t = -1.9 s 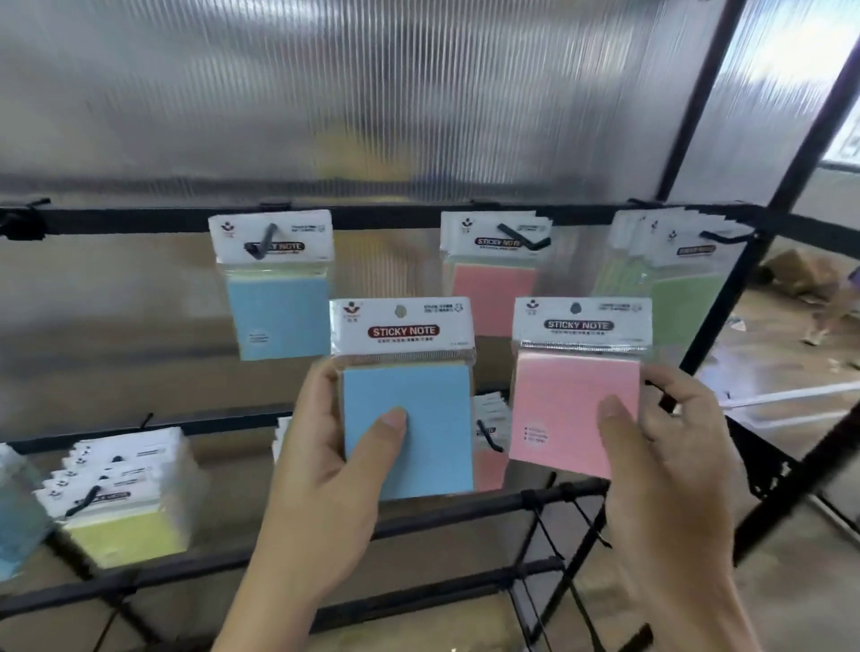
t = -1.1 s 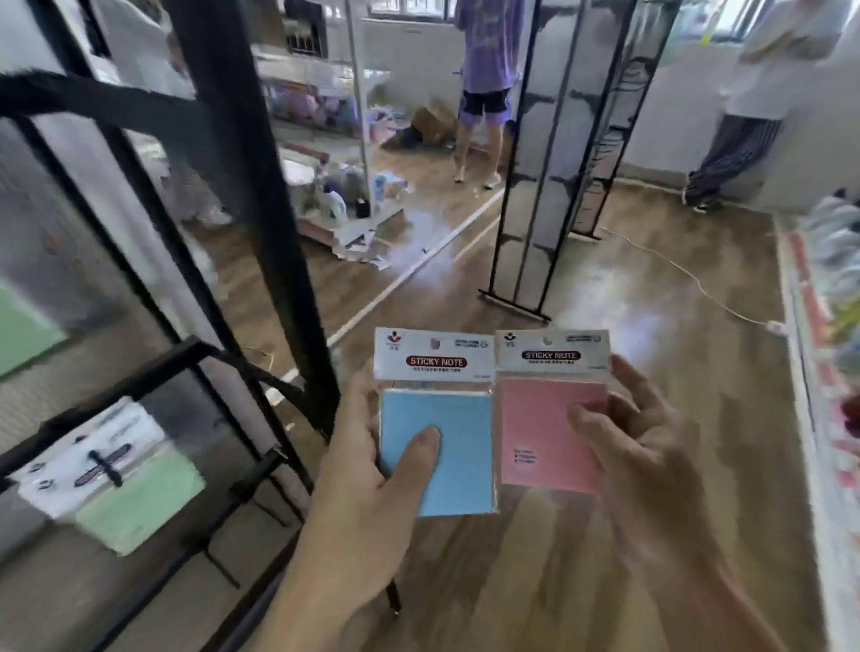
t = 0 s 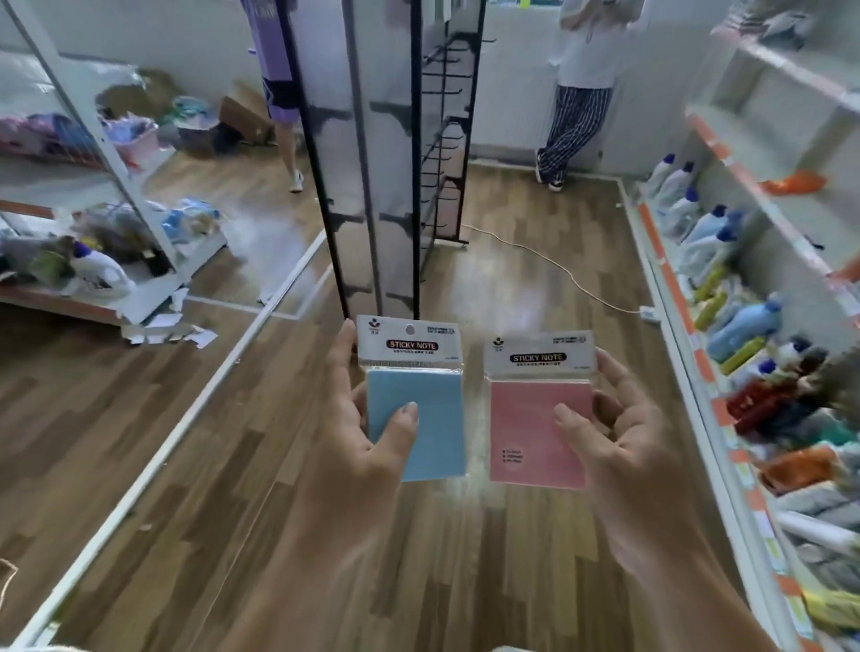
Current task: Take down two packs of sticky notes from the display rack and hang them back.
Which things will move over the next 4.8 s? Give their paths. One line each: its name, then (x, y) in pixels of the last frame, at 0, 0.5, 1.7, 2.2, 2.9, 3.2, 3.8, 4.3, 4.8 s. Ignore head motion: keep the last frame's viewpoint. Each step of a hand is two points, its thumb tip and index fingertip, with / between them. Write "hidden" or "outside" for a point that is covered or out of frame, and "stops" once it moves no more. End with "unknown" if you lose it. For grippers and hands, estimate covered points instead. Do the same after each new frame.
blue sticky note pack: (413, 398) (492, 162) (519, 17) outside outside outside outside outside outside
pink sticky note pack: (540, 410) (549, 187) (545, 39) outside outside outside outside outside outside
left hand: (414, 401)/(367, 310) (489, 180)/(465, 123) (513, 19)/(514, 3) outside outside outside outside outside (479, 22)/(469, 1)
right hand: (557, 404)/(582, 337) (555, 197)/(570, 157) (548, 51)/(550, 26) (522, 4)/outside outside outside outside outside (488, 17)/(475, 12)

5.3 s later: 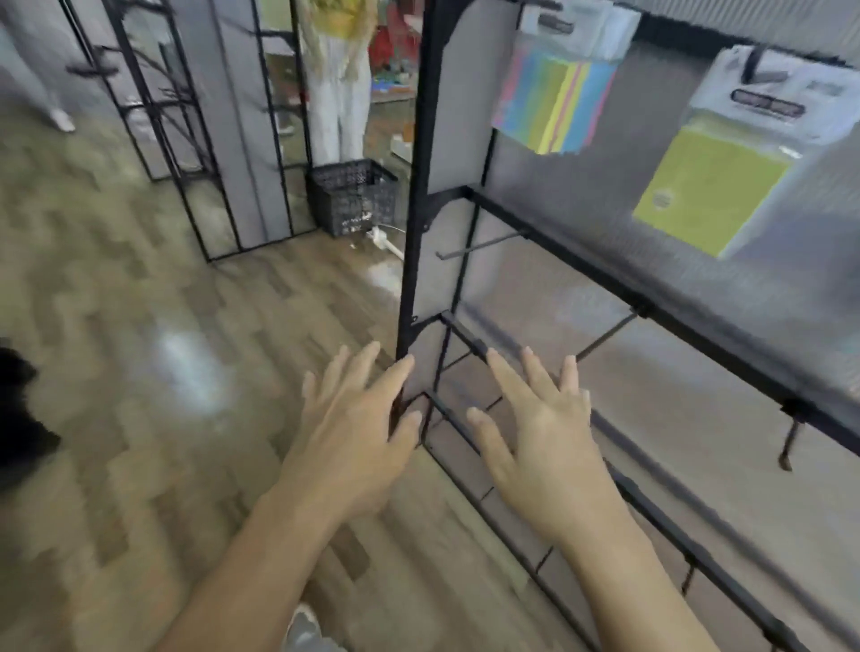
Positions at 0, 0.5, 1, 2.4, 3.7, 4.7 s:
left hand: (417, 396)/(410, 337) (188, 285)/(187, 245) (146, 191)/(143, 169) (40, 8)/outside outside outside
right hand: (473, 400)/(491, 335) (226, 279)/(252, 242) (176, 188)/(195, 170) (82, 14)/(94, 8) outside outside

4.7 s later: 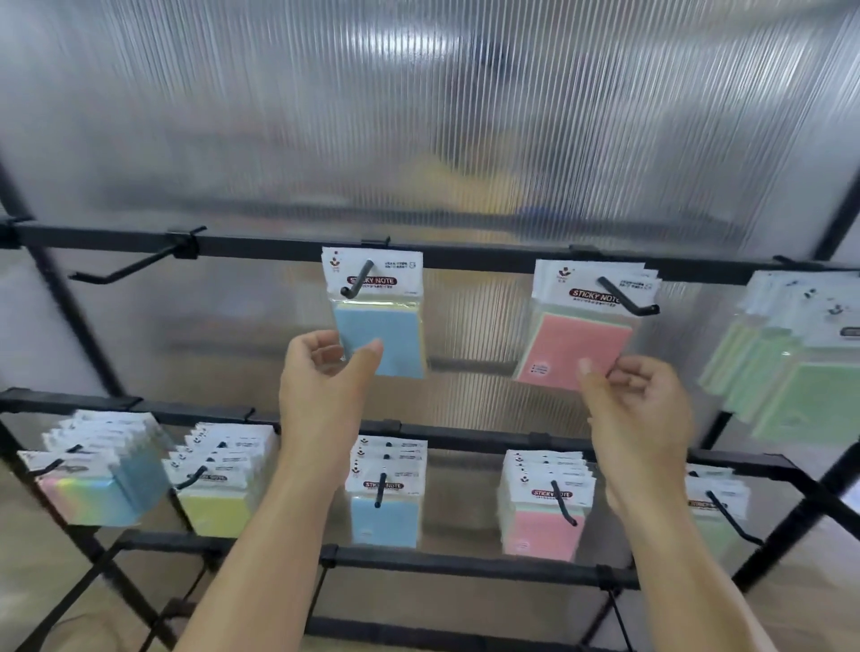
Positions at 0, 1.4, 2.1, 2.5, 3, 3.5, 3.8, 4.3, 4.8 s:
blue sticky note pack: (378, 315) (421, 420) outside outside outside outside outside outside hidden
pink sticky note pack: (585, 331) (646, 397) outside hidden hidden hidden hidden hidden hidden
left hand: (373, 334)/(345, 331) (425, 417)/(417, 370) outside outside outside outside outside outside unknown
right hand: (577, 354)/(607, 354) (674, 411)/(686, 387) outside unknown

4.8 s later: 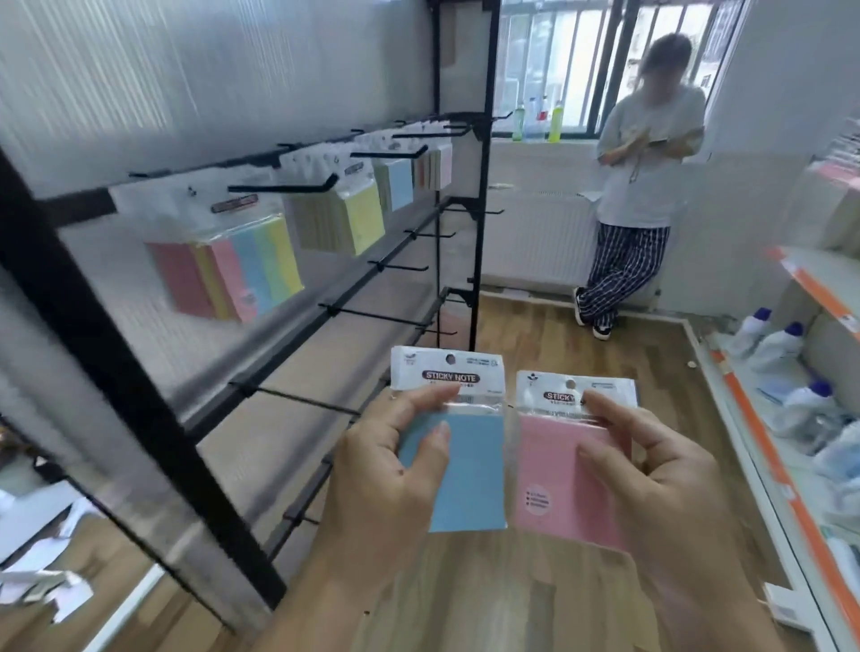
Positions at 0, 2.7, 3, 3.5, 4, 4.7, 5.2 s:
blue sticky note pack: (449, 440) (449, 179) (403, 176) (389, 179) (389, 179) hidden hidden
pink sticky note pack: (572, 460) (483, 159) (456, 154) (457, 149) hidden hidden hidden
left hand: (443, 430)/(462, 391) (465, 166)/(455, 131) (423, 179)/(407, 142) (427, 195)/(403, 163) (488, 298)/(458, 288) outside unknown
right hand: (581, 437)/(580, 398) (489, 166)/(490, 139) (460, 153)/(452, 128) (463, 166)/(454, 143) (484, 254)/(451, 258) (473, 607)/(396, 638) unknown

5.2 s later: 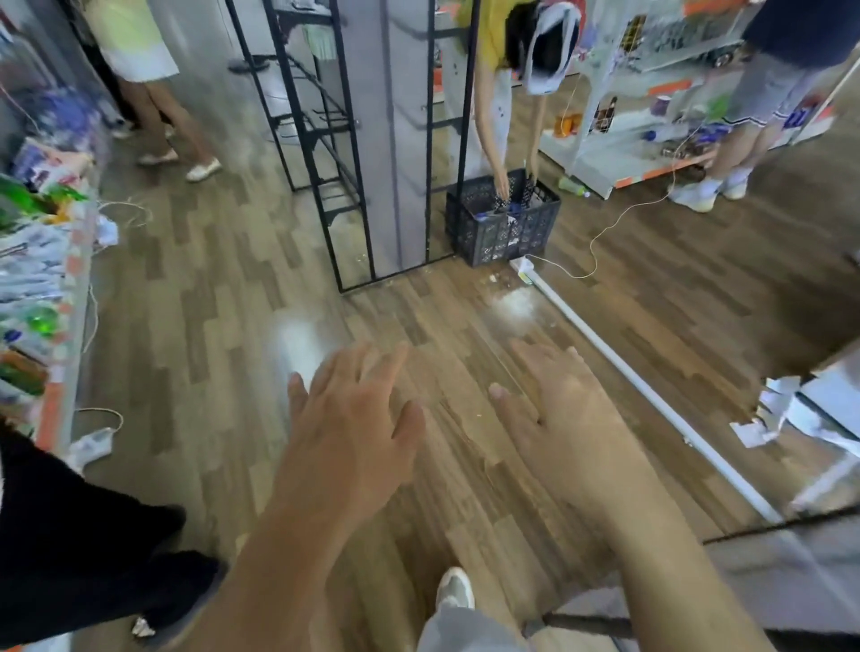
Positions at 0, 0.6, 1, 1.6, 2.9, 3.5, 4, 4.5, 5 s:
left hand: (417, 391)/(402, 334) (291, 183)/(283, 167) (249, 100)/(254, 98) (217, 32)/(210, 18) outside outside outside outside outside
right hand: (496, 381)/(504, 334) (349, 172)/(361, 156) (303, 106)/(318, 94) (240, 35)/(250, 27) outside outside outside outside outside

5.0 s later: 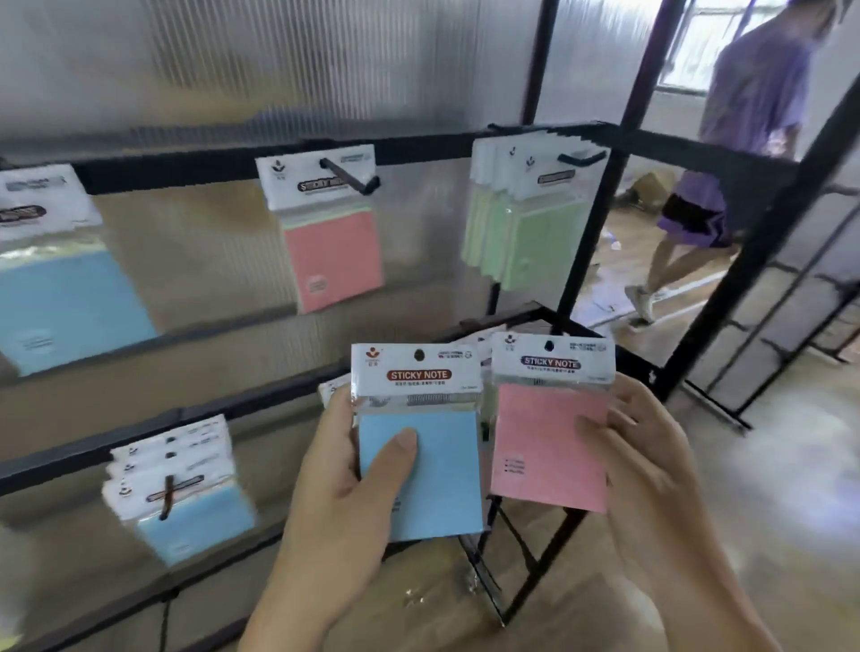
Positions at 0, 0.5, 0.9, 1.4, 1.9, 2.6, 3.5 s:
blue sticky note pack: (419, 441) (801, 425) outside outside outside outside outside
pink sticky note pack: (552, 422) outside outside outside outside outside outside
left hand: (407, 431)/(413, 386) (797, 423)/(829, 382) outside outside outside outside outside
right hand: (571, 428)/(560, 381) outside outside outside outside outside outside

